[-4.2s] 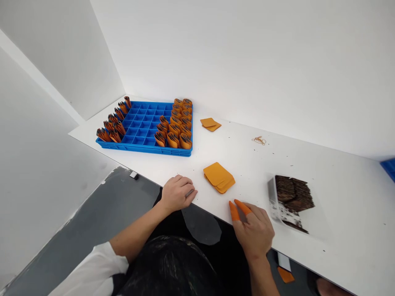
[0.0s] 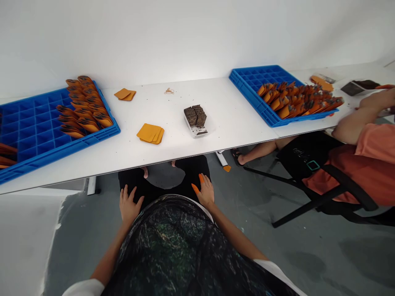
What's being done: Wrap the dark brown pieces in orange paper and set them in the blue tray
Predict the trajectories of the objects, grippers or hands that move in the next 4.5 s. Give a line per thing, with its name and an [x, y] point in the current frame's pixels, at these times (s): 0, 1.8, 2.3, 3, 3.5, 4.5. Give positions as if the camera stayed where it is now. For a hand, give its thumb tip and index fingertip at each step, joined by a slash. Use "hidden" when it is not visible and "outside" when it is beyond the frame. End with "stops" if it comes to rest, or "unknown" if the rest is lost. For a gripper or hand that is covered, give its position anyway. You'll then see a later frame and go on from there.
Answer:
orange paper pouch: [148, 132] [149, 131] [144, 132] [143, 135] [147, 143] [137, 143]
dark brown square piece: hidden hidden [203, 127] [213, 117] [212, 118] [213, 120]
left hand: [141, 195]/[136, 187] [157, 131]/[144, 127] [152, 135]/[140, 125] [149, 137]/[135, 124] [148, 143]/[136, 137] [143, 143]/[138, 142]

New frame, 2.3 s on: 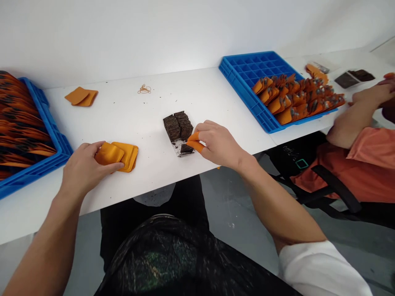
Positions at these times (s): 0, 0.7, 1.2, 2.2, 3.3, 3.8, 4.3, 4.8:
orange paper pouch: [109, 155] [110, 160] [115, 169] [100, 173] [103, 191] [105, 211] [111, 200] [103, 207]
dark brown square piece: [186, 149] [199, 129] [199, 131] [199, 133] [131, 204] [125, 197] [89, 232] [105, 203]
left hand: [120, 160]/[104, 144] [117, 163]/[96, 145] [116, 172]/[99, 163] [105, 177]/[102, 169] [107, 199]/[104, 203] [105, 215]/[103, 221] [106, 208]/[97, 219] [104, 206]/[106, 206]
right hand: [189, 142]/[190, 148] [201, 124]/[210, 127] [198, 127]/[204, 130] [204, 133]/[206, 132] [129, 212]/[134, 198] [122, 198]/[123, 193] [101, 229]/[88, 235] [110, 214]/[116, 216]

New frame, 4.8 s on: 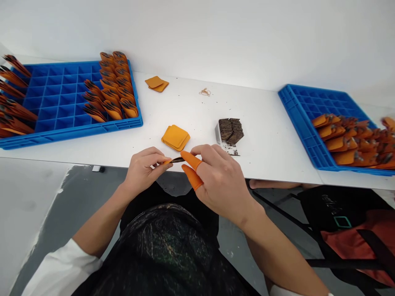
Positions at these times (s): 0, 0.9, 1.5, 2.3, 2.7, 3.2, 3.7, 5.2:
orange paper pouch: [175, 161] [171, 160] [77, 66] [96, 76] stops
left hand: [170, 163]/[171, 163] [166, 162]/[168, 163] [69, 61]/[76, 66] [97, 77]/[93, 76] [86, 71]/[84, 69] [151, 137]/[148, 135] [173, 137]/[163, 130] [178, 140]/[169, 133]
right hand: [189, 165]/[187, 170] [180, 161]/[174, 164] [185, 155]/[185, 149] [185, 154]/[184, 151] [185, 155]/[184, 152] [195, 158]/[193, 157] [232, 156]/[230, 157] [240, 144]/[238, 144]

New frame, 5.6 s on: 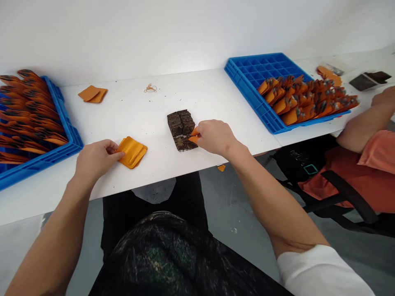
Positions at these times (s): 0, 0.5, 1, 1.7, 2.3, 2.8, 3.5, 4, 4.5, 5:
orange paper pouch: [128, 150] [115, 156] [100, 183] [98, 179] [99, 190] [110, 184] [97, 190] [105, 184] [98, 188] [58, 188]
dark brown square piece: [191, 141] [150, 167] [123, 179] [138, 172] [127, 179] [92, 198] [100, 188] [114, 177] [109, 183] hidden
left hand: [122, 153]/[117, 153] [117, 163]/[116, 159] [104, 185]/[108, 182] [108, 180]/[101, 188] [112, 189]/[114, 192] [112, 186]/[104, 196] [113, 186]/[105, 196] [111, 187]/[109, 190] [103, 187]/[101, 188] [62, 185]/[67, 186]
right hand: [194, 137]/[193, 140] [156, 164]/[158, 163] [129, 176]/[135, 172] [139, 172]/[144, 169] [129, 176]/[135, 172] [104, 197]/[97, 197] [112, 188]/[116, 191] [117, 184]/[113, 174] [120, 175]/[113, 177] [103, 180]/[97, 177]

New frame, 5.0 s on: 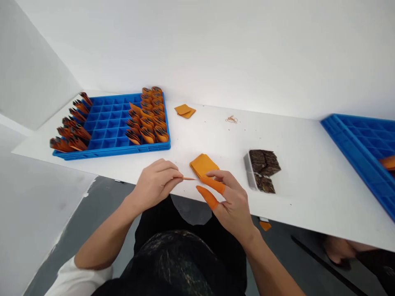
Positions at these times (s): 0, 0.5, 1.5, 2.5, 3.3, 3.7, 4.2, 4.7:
orange paper pouch: [188, 178] [132, 99] [139, 105] [139, 113] [139, 112] [138, 106] [140, 111] [138, 114]
left hand: [178, 175]/[179, 177] [126, 96]/[129, 96] [134, 104]/[135, 107] [139, 110]/[141, 112] [134, 107]/[139, 106] [134, 103]/[142, 104] [136, 107]/[144, 109] [138, 107]/[142, 113]
right hand: [204, 185]/[201, 181] [216, 185]/[217, 179] [216, 185]/[216, 182] [215, 184]/[215, 183] unknown

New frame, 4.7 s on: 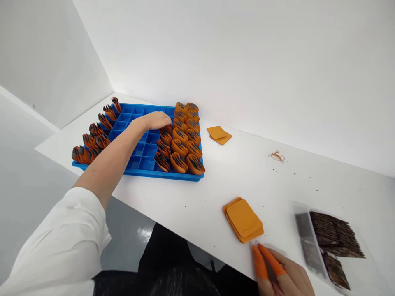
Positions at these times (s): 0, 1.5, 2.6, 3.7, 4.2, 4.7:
orange paper pouch: [243, 218] [243, 218] [242, 212] [257, 279] [254, 281] outside
dark brown square piece: hidden [321, 257] outside outside outside outside
left hand: [169, 122]/[171, 128] [226, 234]/[222, 228] [247, 225]/[231, 198] [265, 291]/[258, 280] [252, 277]/[238, 283] outside
right hand: [257, 247]/[259, 246] [331, 273]/[324, 258] outside outside outside outside

